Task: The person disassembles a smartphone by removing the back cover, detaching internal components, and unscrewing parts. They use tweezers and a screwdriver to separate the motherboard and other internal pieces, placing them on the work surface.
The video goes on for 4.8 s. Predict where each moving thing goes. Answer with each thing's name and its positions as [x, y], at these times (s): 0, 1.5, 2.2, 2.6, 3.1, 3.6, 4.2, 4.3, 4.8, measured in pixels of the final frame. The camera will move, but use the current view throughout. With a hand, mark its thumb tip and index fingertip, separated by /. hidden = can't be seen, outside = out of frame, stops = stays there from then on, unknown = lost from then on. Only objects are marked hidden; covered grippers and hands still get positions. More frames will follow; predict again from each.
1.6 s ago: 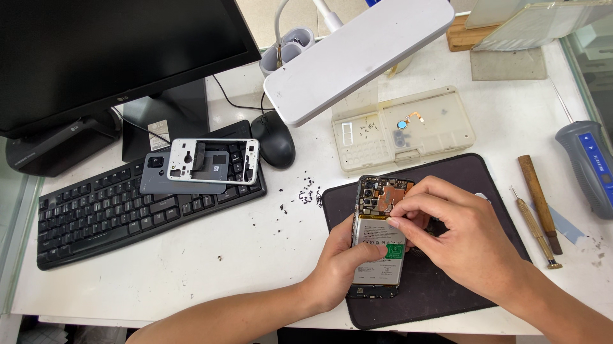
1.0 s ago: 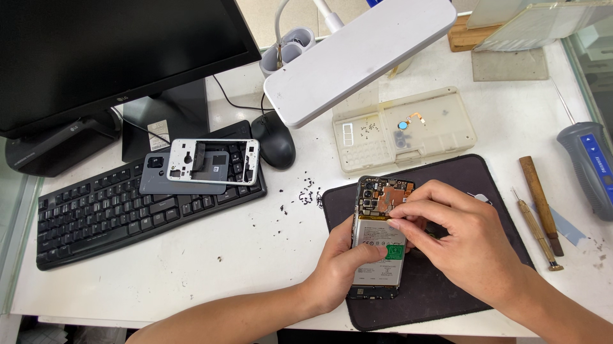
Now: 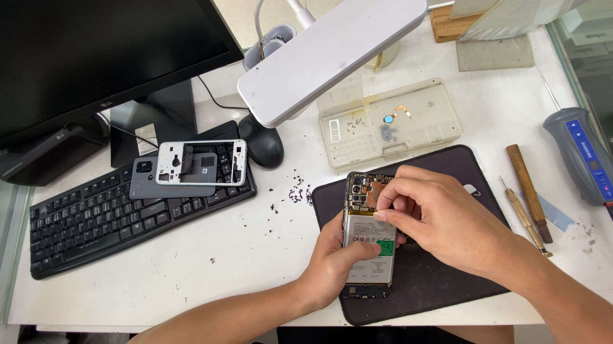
left hand: [372, 248]/[384, 214] [371, 247]/[385, 218] [375, 247]/[385, 216] [364, 235]/[374, 214] [363, 239]/[373, 218] [364, 244]/[373, 218] [374, 250]/[382, 222] stops
right hand: [376, 217]/[382, 208] [381, 218]/[380, 206] [375, 218]/[382, 212] [376, 224]/[374, 192] [375, 223]/[373, 203] [377, 226]/[376, 205] [370, 225]/[368, 212] stops

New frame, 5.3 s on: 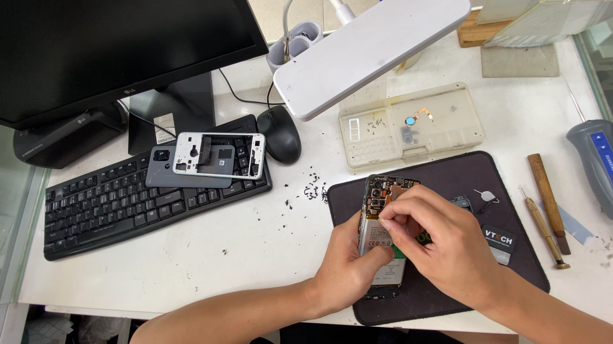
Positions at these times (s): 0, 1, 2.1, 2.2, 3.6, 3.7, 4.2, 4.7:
opened smartphone with exposed battery and motherboard: [386, 237] [384, 236] [387, 249] [387, 253] [384, 264] stops
left hand: [388, 250]/[394, 228] [382, 247]/[394, 222] [385, 255]/[411, 237] [388, 261]/[414, 242] [390, 275]/[417, 257] [389, 276]/[418, 257] [390, 281]/[411, 266] [395, 278]/[416, 263]
right hand: [384, 225]/[386, 213] [405, 221]/[400, 199] [465, 233]/[454, 218] [468, 235]/[455, 224] [476, 273]/[455, 253] [477, 272]/[457, 256] [466, 264]/[450, 259] [469, 269]/[452, 255]

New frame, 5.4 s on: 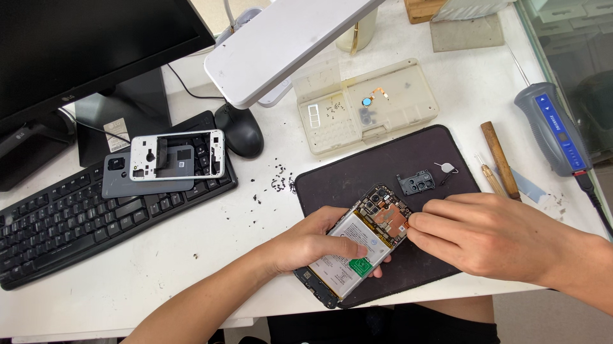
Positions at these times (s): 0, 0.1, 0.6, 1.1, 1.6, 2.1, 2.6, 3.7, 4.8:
opened smartphone with exposed battery and motherboard: [354, 246] [354, 246] [350, 254] [350, 255] [352, 247] [381, 247] [402, 241] [527, 249] [527, 249]
left hand: [361, 255]/[384, 239] [360, 256]/[384, 239] [359, 266]/[384, 254] [365, 263]/[379, 257] [362, 254]/[378, 238] [370, 262]/[373, 217] [382, 273]/[395, 209] [421, 281]/[439, 241] unknown
right hand: [444, 245]/[419, 230] [438, 244]/[413, 230] [435, 266]/[424, 252] [437, 268]/[422, 249] [473, 255]/[448, 229] [530, 193]/[527, 178] [490, 193]/[490, 176] outside [524, 110]/[520, 94]

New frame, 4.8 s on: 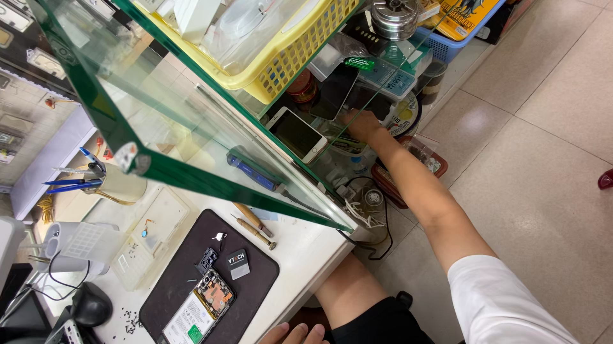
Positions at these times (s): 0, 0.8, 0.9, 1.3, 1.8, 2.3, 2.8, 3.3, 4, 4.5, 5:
opened smartphone with exposed battery and motherboard: [198, 311] [198, 311] [198, 311] [198, 311] [173, 329] [186, 325] [202, 323] [202, 323] [202, 323] [197, 325] [205, 323]
curved metal tweezers: hidden hidden hidden hidden hidden [289, 303] [276, 303] [273, 304] [272, 303] [277, 302] [286, 294]
right hand: [351, 126]/[341, 119] [354, 133]/[343, 122] [351, 135]/[341, 125] [356, 176]/[344, 164] [353, 267]/[339, 245] [306, 309]/[289, 293] [285, 309]/[271, 295] [283, 310]/[269, 295] [283, 308]/[269, 295] [290, 315]/[272, 298] [294, 300]/[281, 286]

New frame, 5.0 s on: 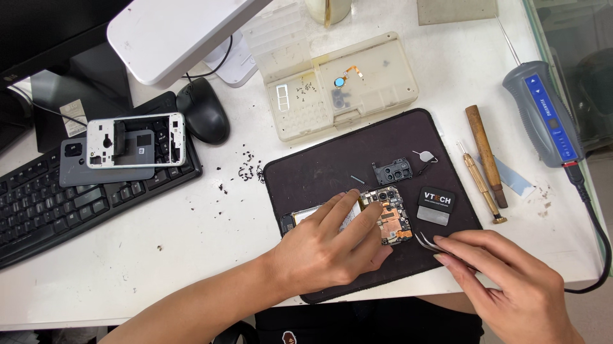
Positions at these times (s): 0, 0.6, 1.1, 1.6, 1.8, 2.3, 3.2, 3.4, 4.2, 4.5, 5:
curved metal tweezers: [441, 250] [414, 257] [403, 272] [403, 270] [403, 268] [406, 249] [438, 247] stops
left hand: [388, 252]/[375, 224] [387, 251]/[376, 227] [389, 261]/[384, 223] [390, 263]/[384, 221] [389, 262]/[383, 221] [387, 247]/[384, 219] [390, 257]/[385, 210] [390, 260]/[382, 201] [381, 260]/[386, 219] [374, 253]/[407, 230] [379, 260]/[398, 233]
right hand: [447, 263]/[442, 239] [398, 261]/[391, 231] [394, 265]/[390, 245] [390, 265]/[386, 249] [388, 263]/[384, 244] [381, 251]/[380, 231] [413, 257]/[410, 216] [414, 254]/[415, 207] [415, 251]/[416, 211] stops

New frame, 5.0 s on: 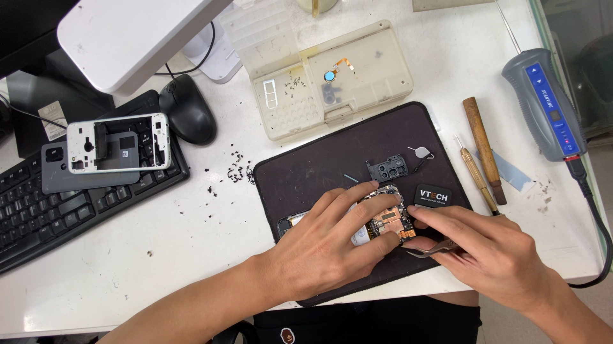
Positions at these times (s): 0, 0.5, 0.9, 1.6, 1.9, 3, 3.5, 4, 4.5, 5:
opened smartphone with exposed battery and motherboard: [346, 226] [348, 230] [346, 236] [343, 233] [342, 235] [345, 236] stops
curved metal tweezers: [440, 248] [441, 252] [445, 267] [424, 206] [420, 205] [402, 190] [404, 189] stops
left hand: [377, 260]/[398, 233] [384, 261]/[375, 201] [381, 266]/[375, 207] [379, 266]/[369, 200] [379, 269]/[368, 199] [381, 271]/[363, 205] [382, 272]/[369, 225] [373, 271]/[355, 237] [373, 269]/[360, 245] [377, 269]/[362, 243]
right hand: [416, 248]/[417, 209] [419, 256]/[421, 226] [437, 270]/[424, 240] [427, 223]/[414, 203] [426, 224]/[411, 204] [417, 209]/[393, 192] [422, 200]/[394, 195] [421, 204]/[394, 196] stops

